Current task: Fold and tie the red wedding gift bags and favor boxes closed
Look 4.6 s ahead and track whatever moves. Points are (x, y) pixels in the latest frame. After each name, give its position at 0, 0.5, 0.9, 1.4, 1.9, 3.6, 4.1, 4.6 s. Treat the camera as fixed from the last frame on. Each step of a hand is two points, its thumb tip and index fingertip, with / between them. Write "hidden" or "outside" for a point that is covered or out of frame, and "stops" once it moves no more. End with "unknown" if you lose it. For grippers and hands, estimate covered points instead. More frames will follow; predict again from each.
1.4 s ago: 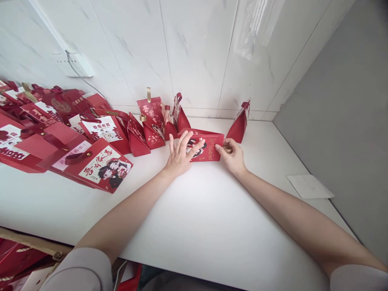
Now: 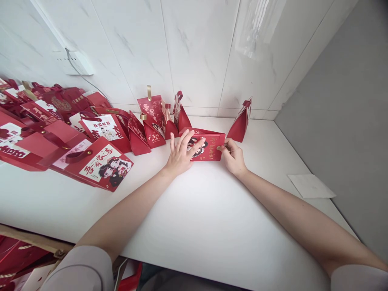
red gift bag with wedding couple print and gold handle: (203, 146) (203, 145) (202, 144) (195, 136) (204, 149) hidden hidden hidden
left hand: (190, 155)/(203, 140) (190, 154)/(200, 137) (190, 154)/(199, 136) (195, 150)/(184, 127) (186, 143)/(188, 137) unknown
right hand: (221, 147)/(219, 147) (218, 150)/(219, 142) (220, 145)/(221, 148) (230, 139)/(229, 135) (214, 151)/(214, 134) (212, 162)/(208, 157) unknown

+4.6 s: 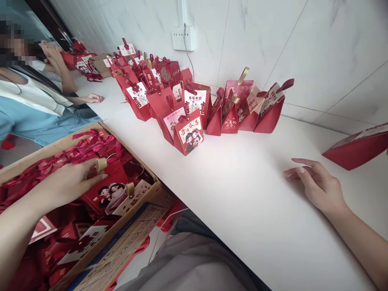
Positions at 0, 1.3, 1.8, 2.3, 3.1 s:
red gift bag with wedding couple print and gold handle: hidden (95, 170) (94, 203) (90, 211) (90, 211)
red favor box with white card and gold loop: (133, 198) (133, 198) (133, 198) (133, 198) (119, 175)
right hand: (297, 168)/(293, 161) (292, 172)/(289, 166) stops

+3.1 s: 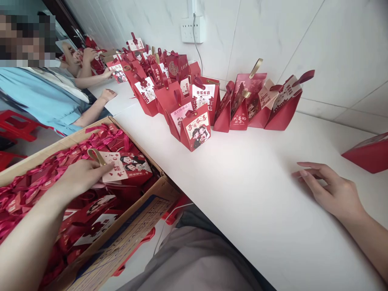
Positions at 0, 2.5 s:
red favor box with white card and gold loop: (127, 168) (141, 167)
left hand: (116, 165)/(97, 180) (120, 171)/(117, 171)

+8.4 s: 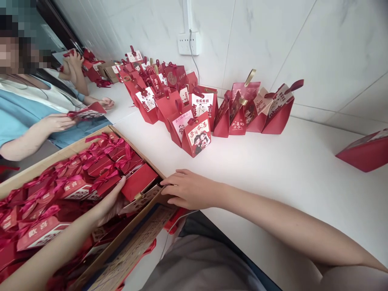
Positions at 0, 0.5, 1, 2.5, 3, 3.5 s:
red gift bag with double-happiness card and flower: hidden hidden (151, 194) (212, 162) (212, 163) (214, 158)
right hand: (169, 202)/(164, 197) (200, 209)/(193, 206) (227, 194)/(217, 164) (226, 177)/(216, 165) (228, 173)/(217, 165) (230, 172)/(222, 163)

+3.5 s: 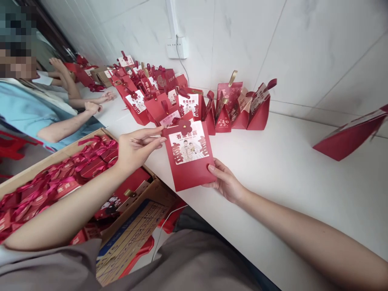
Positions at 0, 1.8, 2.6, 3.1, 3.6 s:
red favor box with white card and gold loop: (135, 196) (120, 203) (124, 192) (124, 197) (127, 197)
red gift bag with double-happiness card and flower: (190, 154) (102, 229) (101, 230) (100, 230) (100, 234)
left hand: (166, 144)/(161, 131) (124, 208)/(126, 200) unknown
right hand: (209, 167)/(204, 160) (127, 209)/(128, 205) (119, 205)/(139, 195) (127, 201)/(137, 174) (170, 203)/(165, 188)

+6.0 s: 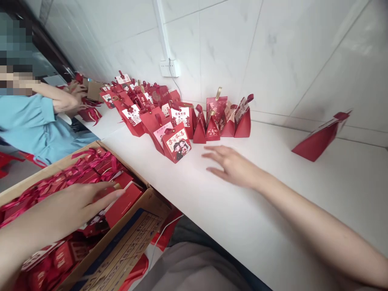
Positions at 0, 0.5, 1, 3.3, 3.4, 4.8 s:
red gift bag with window and red ribbon: (318, 141) (321, 133) (313, 128) (253, 132) (257, 133) (241, 131)
right hand: (210, 167)/(204, 156) (303, 136)/(351, 133) (330, 133)/(316, 135) unknown

